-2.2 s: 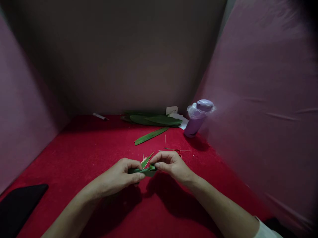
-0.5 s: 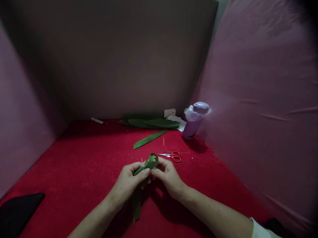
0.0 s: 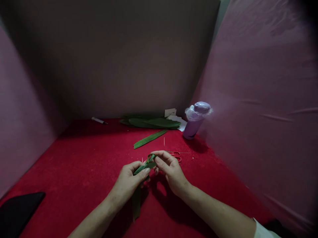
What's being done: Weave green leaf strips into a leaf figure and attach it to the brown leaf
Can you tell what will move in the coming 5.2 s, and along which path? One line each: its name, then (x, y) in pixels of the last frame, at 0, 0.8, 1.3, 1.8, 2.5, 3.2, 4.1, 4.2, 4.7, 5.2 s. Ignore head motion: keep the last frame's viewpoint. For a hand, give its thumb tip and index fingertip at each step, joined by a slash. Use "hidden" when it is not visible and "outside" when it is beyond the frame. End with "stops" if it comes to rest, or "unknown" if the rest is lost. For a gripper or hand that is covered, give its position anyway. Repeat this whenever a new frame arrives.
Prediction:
left hand: (152, 169)/(149, 175) (152, 172)/(152, 172) (151, 170)/(152, 162) (152, 171)/(151, 169) (149, 173)/(155, 166) (146, 170)/(153, 163) (147, 166)/(150, 160) (148, 166)/(150, 160) (147, 166)/(148, 158) (150, 169)/(152, 161)
right hand: (156, 158)/(153, 155) (155, 158)/(153, 157) (156, 157)/(154, 157) (156, 159)/(153, 158) (155, 158)/(153, 159) (154, 163)/(152, 156) (155, 167)/(154, 157) (153, 167)/(155, 157) (150, 166)/(148, 167) (152, 169)/(149, 170)

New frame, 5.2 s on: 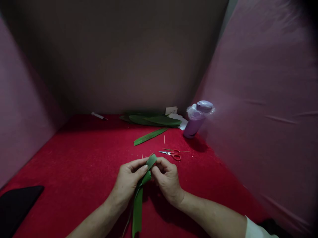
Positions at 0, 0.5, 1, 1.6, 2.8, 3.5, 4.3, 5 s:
left hand: (151, 166)/(153, 158) (153, 169)/(155, 160) (150, 166)/(152, 158) (153, 169)/(155, 159) (151, 167)/(153, 168) (150, 169)/(150, 161) (150, 168)/(149, 163) (151, 169)/(151, 160)
right hand: (152, 167)/(149, 167) (153, 168)/(150, 167) (154, 168)/(151, 168) (154, 171)/(152, 170) (154, 172)/(153, 174) (156, 174)/(153, 178) (150, 167)/(152, 169) (153, 175)/(147, 176)

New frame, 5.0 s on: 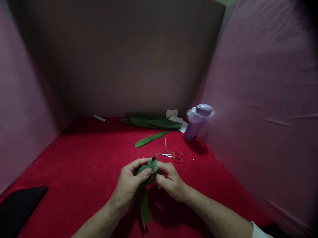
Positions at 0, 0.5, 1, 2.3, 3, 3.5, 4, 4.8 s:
folded green leaf figure: (151, 169) (151, 170) (151, 178) (143, 177) (148, 167) (147, 168) stops
left hand: (153, 170)/(153, 161) (154, 169)/(155, 163) (155, 170)/(155, 169) (143, 159)/(142, 159) (152, 168)/(153, 166) (150, 166)/(149, 165) stops
right hand: (155, 176)/(149, 177) (156, 180)/(154, 184) (156, 182)/(155, 188) (158, 187)/(159, 188) (159, 173)/(160, 175) (155, 179)/(156, 181) (149, 170)/(155, 175) (149, 177)/(156, 181)

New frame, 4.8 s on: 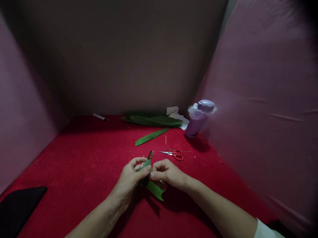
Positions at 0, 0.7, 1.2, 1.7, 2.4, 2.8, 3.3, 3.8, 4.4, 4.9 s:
folded green leaf figure: (146, 168) (145, 174) (146, 171) (146, 170) (141, 168) (141, 169) (141, 169) (147, 170) (148, 165) (149, 162)
left hand: (152, 166)/(150, 164) (148, 161)/(148, 167) (150, 164)/(149, 165) (149, 162)/(149, 163) (145, 159)/(143, 160) (145, 161)/(142, 161) (144, 159)/(140, 160) (149, 162)/(150, 164) (149, 163)/(151, 163) (155, 169)/(152, 162)
right hand: (149, 176)/(156, 180) (147, 181)/(155, 185) (149, 176)/(158, 180) (149, 172)/(155, 177) (150, 173)/(154, 174) (152, 175)/(159, 181) (152, 175)/(156, 179) (147, 173)/(154, 175) (150, 168)/(151, 170) (152, 170)/(151, 167)

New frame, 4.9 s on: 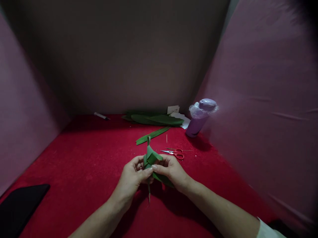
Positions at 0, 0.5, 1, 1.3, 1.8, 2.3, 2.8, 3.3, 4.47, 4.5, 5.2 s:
left hand: (156, 168)/(153, 160) (154, 166)/(150, 160) (151, 164)/(147, 159) (149, 163)/(146, 157) (150, 161)/(149, 159) (148, 161)/(146, 159) (147, 160)/(146, 161) (153, 165)/(150, 167) (157, 166)/(153, 167) (156, 165)/(153, 167) (152, 161)/(150, 164)
right hand: (153, 168)/(152, 166) (152, 170)/(155, 168) (151, 171)/(156, 169) (152, 171)/(156, 168) (153, 167)/(158, 165) (152, 170)/(158, 167) (151, 171)/(156, 167) (157, 159)/(157, 164) (155, 163)/(157, 169) stops

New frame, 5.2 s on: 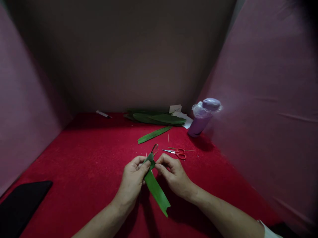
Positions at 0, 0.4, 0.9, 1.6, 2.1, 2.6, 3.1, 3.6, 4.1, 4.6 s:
left hand: (154, 160)/(152, 164) (153, 160)/(152, 166) (156, 163)/(155, 167) (160, 173)/(157, 162) (158, 167)/(156, 164) (154, 163)/(154, 167) (157, 165)/(157, 167) (159, 168)/(159, 167) (161, 168)/(159, 166) (157, 164)/(157, 168)

